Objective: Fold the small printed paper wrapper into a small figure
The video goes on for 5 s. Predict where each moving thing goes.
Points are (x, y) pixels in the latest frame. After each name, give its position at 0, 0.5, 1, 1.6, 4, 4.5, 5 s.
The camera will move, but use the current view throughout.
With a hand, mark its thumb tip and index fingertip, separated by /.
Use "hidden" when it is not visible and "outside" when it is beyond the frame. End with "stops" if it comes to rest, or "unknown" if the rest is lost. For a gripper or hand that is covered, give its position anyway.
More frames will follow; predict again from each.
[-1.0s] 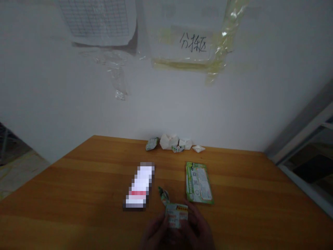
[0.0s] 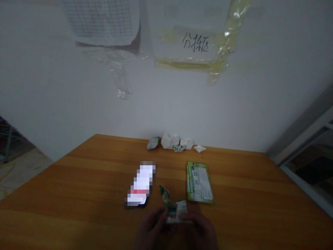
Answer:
small printed paper wrapper: (177, 212) (177, 223) (174, 227) (172, 232) hidden (164, 217) (175, 215)
left hand: (168, 211)/(170, 209) (172, 213)/(171, 212) (171, 212)/(170, 208) (171, 210)/(168, 223) unknown
right hand: (185, 223)/(182, 220) (194, 221)/(183, 219) (183, 227)/(180, 216) (181, 227)/(181, 211) unknown

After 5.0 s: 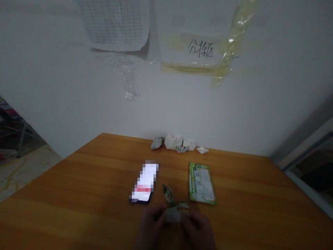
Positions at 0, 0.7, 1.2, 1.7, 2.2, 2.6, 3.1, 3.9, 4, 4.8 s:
small printed paper wrapper: (177, 212) (180, 211) (181, 211) (181, 213) (182, 218) (184, 222) (180, 224) (179, 221) (179, 221) (173, 214)
left hand: (172, 209)/(172, 219) (168, 203)/(173, 212) (175, 207)/(179, 210) (175, 209)/(179, 210) (176, 212)/(180, 216) (177, 215)/(179, 218) (183, 222)/(180, 214) (177, 224)/(178, 213) (178, 223)/(178, 211) (173, 210)/(170, 203)
right hand: (182, 213)/(179, 222) (183, 214)/(184, 225) (187, 210)/(186, 212) (187, 211)/(185, 215) (184, 218)/(179, 216) (191, 212)/(186, 219) (189, 218)/(183, 223) (179, 222)/(176, 211) (178, 225)/(176, 207) (182, 223)/(179, 206)

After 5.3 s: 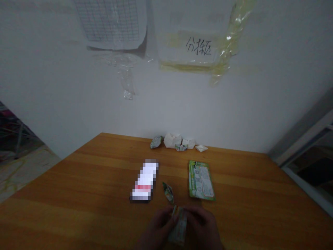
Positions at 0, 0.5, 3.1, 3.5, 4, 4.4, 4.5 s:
small printed paper wrapper: (178, 226) (177, 214) (181, 214) (183, 215) (183, 216) stops
left hand: (179, 213)/(180, 210) (174, 205)/(176, 202) (178, 211)/(181, 214) (181, 217)/(184, 204) (177, 209)/(185, 213) (182, 215)/(187, 208) (182, 215)/(187, 210)
right hand: (184, 212)/(182, 211) (181, 220)/(184, 199) (184, 219)/(183, 216) (187, 212)/(186, 219) (186, 214)/(186, 225) (188, 216)/(187, 227) (189, 216)/(188, 228)

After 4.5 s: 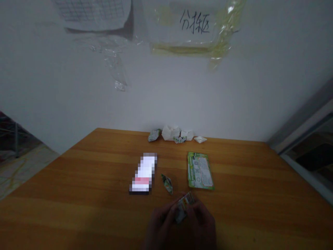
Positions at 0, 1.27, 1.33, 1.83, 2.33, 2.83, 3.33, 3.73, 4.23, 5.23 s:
small printed paper wrapper: (184, 207) (183, 211) (183, 211) (179, 213) (178, 212) (177, 215) (173, 208) (171, 209) (173, 207) (175, 212)
left hand: (180, 206)/(186, 200) (178, 203)/(182, 209) (179, 203)/(182, 210) (174, 200)/(174, 208) unknown
right hand: (188, 206)/(187, 216) (178, 206)/(186, 192) (179, 206)/(186, 192) (182, 211)/(185, 194) (185, 216)/(177, 202) (180, 207)/(177, 205) (183, 217)/(174, 203) (179, 219)/(170, 206) (178, 207)/(175, 210) (177, 209)/(174, 218)

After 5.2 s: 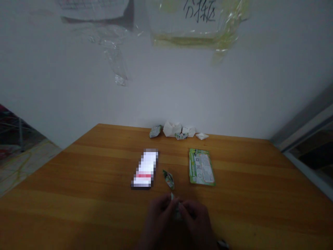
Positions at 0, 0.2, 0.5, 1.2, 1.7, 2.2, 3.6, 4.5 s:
small printed paper wrapper: (176, 207) (175, 208) (176, 204) (180, 202) (181, 204) (182, 204) (182, 196) (179, 208)
left hand: (180, 197)/(180, 204) (178, 197)/(174, 210) (173, 191)/(177, 197) (181, 208)/(181, 192) (175, 208)/(178, 205) (178, 212)/(182, 209) (181, 201)/(181, 201) (180, 198)/(180, 209)
right hand: (178, 204)/(175, 212) (176, 207)/(173, 216) (180, 204)/(176, 209) (186, 213)/(182, 201) (191, 211)/(187, 207) (192, 211)/(186, 208) (185, 198)/(185, 199) (187, 206)/(180, 206)

